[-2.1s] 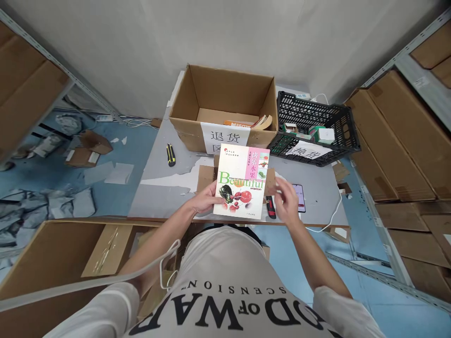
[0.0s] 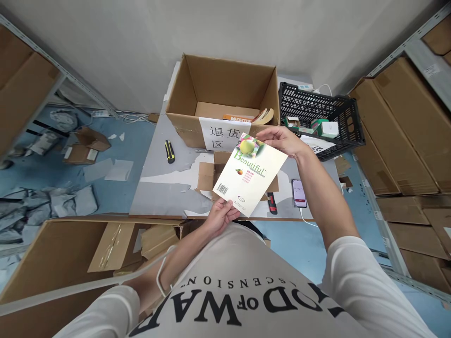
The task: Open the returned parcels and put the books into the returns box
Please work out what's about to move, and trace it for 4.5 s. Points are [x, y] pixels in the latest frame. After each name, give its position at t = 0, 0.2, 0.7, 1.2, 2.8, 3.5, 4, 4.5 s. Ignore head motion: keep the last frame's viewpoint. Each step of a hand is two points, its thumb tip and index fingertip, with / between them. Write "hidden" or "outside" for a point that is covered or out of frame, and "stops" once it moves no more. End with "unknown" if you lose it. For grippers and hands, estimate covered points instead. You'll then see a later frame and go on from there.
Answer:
paperback book with fruit cover: [250, 174] [251, 175] [249, 179] [242, 171] hidden [257, 114] stops
small taped cardboard parcel: [215, 174] [215, 174] [215, 174] [215, 174] [215, 174] [237, 174] [243, 180] [240, 180]
left hand: [234, 201]/[233, 199] [237, 206]/[237, 201] [241, 215]/[243, 208] [233, 202]/[233, 190] [201, 199]/[200, 198] [218, 203]/[218, 200] [218, 195]/[215, 189] [218, 202]/[216, 194]
right hand: [262, 144]/[256, 138] [262, 144]/[257, 140] [253, 146]/[250, 143] [250, 134]/[251, 133] unknown

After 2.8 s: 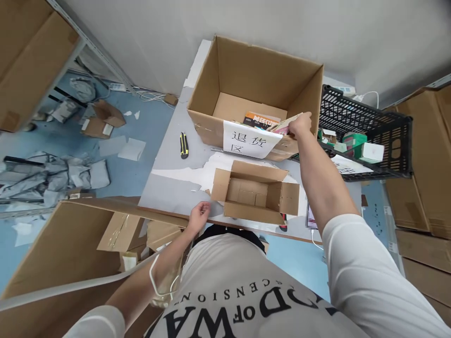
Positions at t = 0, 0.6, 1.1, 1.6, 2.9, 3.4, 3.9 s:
small taped cardboard parcel: [252, 192] [252, 190] [254, 191] [252, 190] hidden [250, 182] [251, 184]
red and black utility knife: [283, 223] [283, 223] [283, 223] [283, 223] [284, 207] [250, 180] [273, 187]
left hand: [212, 208]/[211, 206] [229, 212]/[229, 209] [231, 206]/[227, 197] [229, 213]/[227, 202] unknown

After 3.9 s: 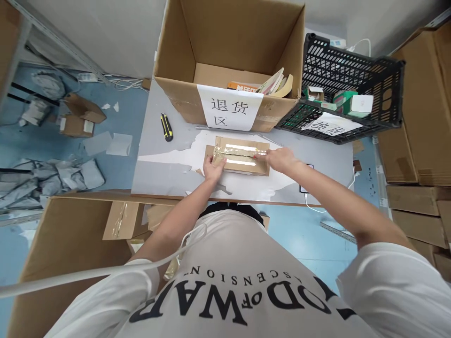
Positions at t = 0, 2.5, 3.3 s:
red and black utility knife: [261, 155] [285, 184] [285, 184]
right hand: [269, 160]/[256, 157] [295, 254]/[300, 249] [221, 159]/[223, 143]

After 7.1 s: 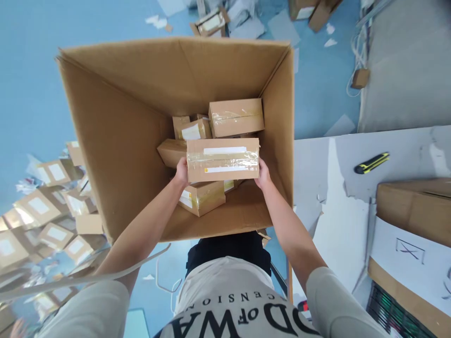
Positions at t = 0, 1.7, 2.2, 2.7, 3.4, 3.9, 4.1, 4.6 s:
small taped cardboard parcel: [223, 160] [380, 335] [352, 294] [347, 288] [355, 290] [334, 265] [351, 284] [367, 308]
left hand: [191, 153]/[200, 155] [368, 279]/[361, 277] [344, 261]/[340, 251] [327, 269]/[328, 252] [355, 265]/[333, 253] unknown

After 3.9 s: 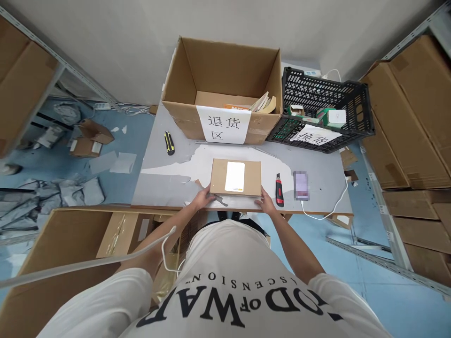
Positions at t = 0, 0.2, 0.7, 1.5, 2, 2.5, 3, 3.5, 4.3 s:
red and black utility knife: [279, 191] [279, 191] [279, 191] [279, 191] [279, 191] [279, 191] [279, 191] [279, 191] [280, 181]
right hand: [255, 200]/[258, 186] [254, 196]/[253, 187] [261, 179]/[260, 188] [256, 193]/[255, 185] [258, 179]/[254, 176] [260, 191]/[256, 181] [253, 197]/[253, 186] [259, 184]/[262, 192] [278, 186]/[281, 181]

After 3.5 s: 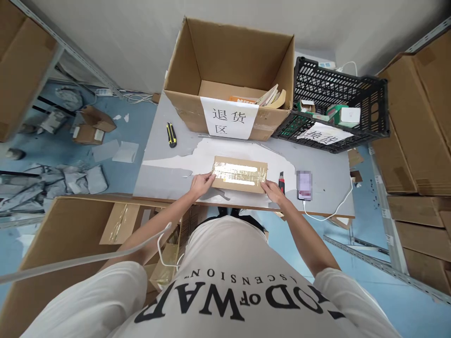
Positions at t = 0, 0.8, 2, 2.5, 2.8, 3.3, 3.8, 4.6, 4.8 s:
red and black utility knife: [282, 183] [283, 180] [254, 175] [296, 183] [281, 186] [277, 186] [281, 188] [283, 209] [287, 199]
left hand: [214, 176]/[213, 175] [220, 181]/[217, 178] [221, 190]/[230, 183] [228, 189]/[231, 179] [232, 191]/[229, 158] [232, 191]/[230, 160] [232, 192]/[230, 161] [232, 193]/[230, 161] [232, 183]/[229, 158]
right hand: [262, 183]/[264, 190] [281, 185]/[285, 180] [264, 180]/[250, 176] [299, 192]/[296, 178] [277, 188]/[279, 177] [274, 189]/[274, 177] [280, 194]/[275, 182] [282, 212]/[279, 199] [286, 202]/[288, 191]

